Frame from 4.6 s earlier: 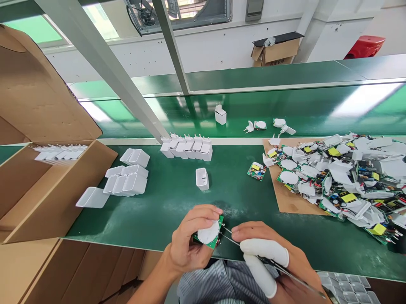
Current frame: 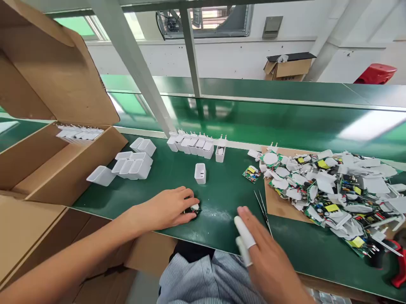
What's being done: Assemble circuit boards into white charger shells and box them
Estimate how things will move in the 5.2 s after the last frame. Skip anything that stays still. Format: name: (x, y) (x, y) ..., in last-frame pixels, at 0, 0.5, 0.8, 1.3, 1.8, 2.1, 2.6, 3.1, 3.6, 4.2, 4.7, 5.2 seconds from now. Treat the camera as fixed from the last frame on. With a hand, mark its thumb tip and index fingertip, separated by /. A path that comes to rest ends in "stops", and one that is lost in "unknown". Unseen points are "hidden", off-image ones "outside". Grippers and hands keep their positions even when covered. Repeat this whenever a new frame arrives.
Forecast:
green circuit board with white plug cap: (193, 208) (140, 199) (163, 207) (187, 199) (204, 203) (215, 202) (213, 197) (205, 195) (205, 192) (213, 196) (215, 194) (218, 190)
metal tweezers: (263, 213) (263, 213) (263, 213) (263, 213) (263, 213) (263, 213) (263, 213) (263, 213) (263, 213) (263, 201) (270, 202) (270, 202)
green circuit board with yellow transformer: (252, 174) (252, 174) (252, 174) (252, 174) (252, 174) (252, 174) (246, 173) (276, 159) hidden hidden hidden hidden
left hand: (192, 217)/(197, 208) (138, 196)/(151, 190) (157, 207)/(172, 197) (182, 192)/(194, 189) (206, 205)/(213, 198) (219, 205)/(226, 199) (217, 200)/(224, 188) (213, 203)/(219, 189) (214, 202)/(220, 190) (215, 204)/(223, 193) (214, 197)/(218, 192) (199, 190)/(203, 179)
right hand: (249, 240)/(238, 215) (181, 243)/(184, 215) (205, 236)/(194, 220) (215, 225)/(204, 208) (266, 221)/(261, 211) (265, 208)/(260, 204) (248, 177)/(243, 175) (281, 169)/(273, 166) (237, 202)/(218, 192) (276, 228)/(268, 229) (238, 215)/(243, 196) (232, 206)/(230, 184)

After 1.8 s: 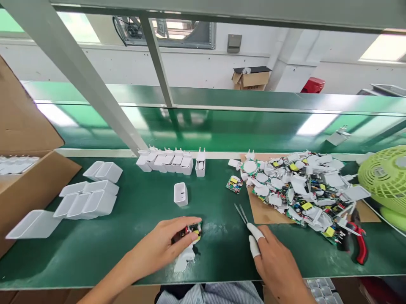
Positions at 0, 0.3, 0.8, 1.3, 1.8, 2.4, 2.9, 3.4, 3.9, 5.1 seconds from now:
green circuit board with white plug cap: (190, 235) (203, 231) (199, 226) (191, 227) (190, 225) (200, 226) (202, 223) (205, 222) (207, 189) (202, 192)
white charger shell: (181, 194) (181, 194) (181, 194) (181, 194) (181, 194) (181, 194) (181, 194) (181, 194) (196, 198) (191, 195)
metal tweezers: (244, 217) (244, 217) (244, 217) (244, 217) (244, 217) (251, 213) (258, 212) stops
green circuit board with yellow transformer: (235, 183) (235, 183) (231, 186) (256, 168) hidden hidden hidden hidden hidden hidden
left hand: (193, 235)/(200, 223) (208, 232)/(214, 222) (205, 226)/(211, 209) (200, 231)/(206, 213) (201, 230)/(207, 214) (203, 231)/(210, 218) (201, 225)/(204, 218) (182, 222)/(186, 206) (199, 214)/(198, 189) (195, 202)/(195, 181)
right hand: (258, 237)/(250, 225) (254, 222)/(249, 217) (233, 191)/(228, 188) (263, 178)/(255, 175) (226, 225)/(205, 219) (267, 241)/(260, 243) (229, 240)/(232, 216) (222, 232)/(218, 210) (217, 198)/(209, 178) (216, 206)/(209, 188)

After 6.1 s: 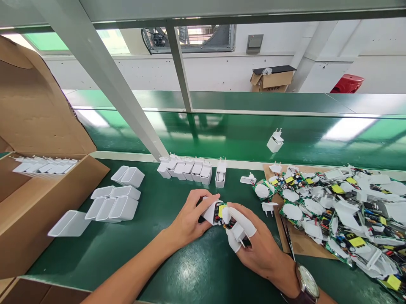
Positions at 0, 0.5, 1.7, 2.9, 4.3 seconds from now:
green circuit board with white plug cap: (225, 215) (224, 214) (224, 214) (223, 223) (217, 217)
white charger shell: (213, 212) (213, 213) (213, 213) (215, 218) (222, 221)
white charger with plug pins: (275, 142) (275, 142) (275, 142) (275, 142) (237, 175)
left hand: (213, 213)/(221, 196) (215, 215)/(222, 197) (215, 215)/(221, 196) (222, 230)/(226, 201) (230, 182)/(242, 157)
right hand: (236, 230)/(230, 210) (236, 229)/(228, 210) (235, 230)/(229, 208) (221, 240)/(221, 208) (228, 232)/(220, 228)

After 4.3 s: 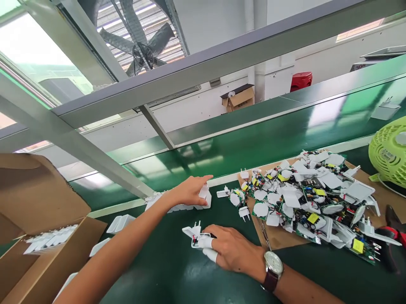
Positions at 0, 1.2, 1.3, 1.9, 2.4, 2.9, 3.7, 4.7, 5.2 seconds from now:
green circuit board with white plug cap: (197, 239) (190, 248) (189, 246) (195, 243) hidden hidden hidden hidden hidden
white charger shell: (202, 241) (199, 243) (199, 240) (203, 239) (201, 245) (201, 245) (202, 249) (211, 232) (208, 196)
left hand: (205, 203)/(213, 177) (196, 254)/(180, 224) (193, 251)/(179, 225) (195, 251)/(185, 227) (202, 259)/(184, 229) (202, 260)/(188, 232) (192, 268)/(199, 263) (188, 219)/(188, 216) (191, 209)/(187, 201)
right hand: (209, 251)/(201, 249) (208, 246)/(195, 239) (207, 246)/(194, 236) (207, 252)/(197, 231) (198, 236)/(194, 246) (198, 237)/(195, 247) (201, 265)/(201, 223) (207, 247)/(207, 217) (208, 204)/(209, 188)

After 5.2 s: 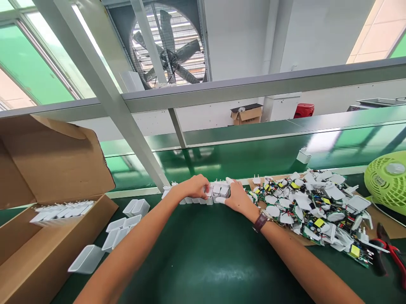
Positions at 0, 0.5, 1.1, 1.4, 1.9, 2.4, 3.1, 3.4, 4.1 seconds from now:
white charger with plug pins: hidden hidden (207, 196) (206, 198) (197, 200) stops
white charger with plug pins: (217, 193) (217, 193) (214, 195) (214, 196) (206, 198) stops
white charger with plug pins: (303, 156) (303, 156) (303, 156) (303, 156) (303, 156) (261, 157) (215, 188) (213, 195) (219, 201)
bunch of white chargers: (170, 192) (170, 192) (171, 196) (178, 198) (168, 199) (168, 199) (168, 199) (168, 199) (170, 204)
bunch of white chargers: hidden hidden (196, 195) (196, 197) (186, 199) stops
left hand: (209, 199)/(205, 193) (208, 200)/(206, 196) (182, 196)/(185, 174) (170, 206)/(178, 189) (168, 205)/(171, 184) (195, 241)/(200, 229) (194, 242)/(200, 234) (187, 244)/(193, 231) (168, 215)/(175, 196)
right hand: (223, 198)/(224, 185) (222, 191)/(212, 186) (220, 198)/(217, 179) (218, 201)/(211, 190) (223, 181)/(220, 165) (267, 157)/(269, 152) (227, 190)/(223, 184) (221, 201)/(219, 182) (200, 251)/(192, 249)

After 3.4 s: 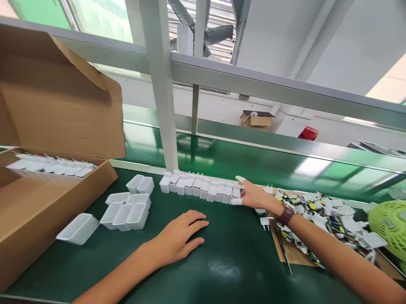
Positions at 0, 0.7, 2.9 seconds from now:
left hand: (200, 237)/(208, 225) (177, 200)/(186, 182) unknown
right hand: (239, 201)/(237, 181) (209, 246)/(200, 242) unknown

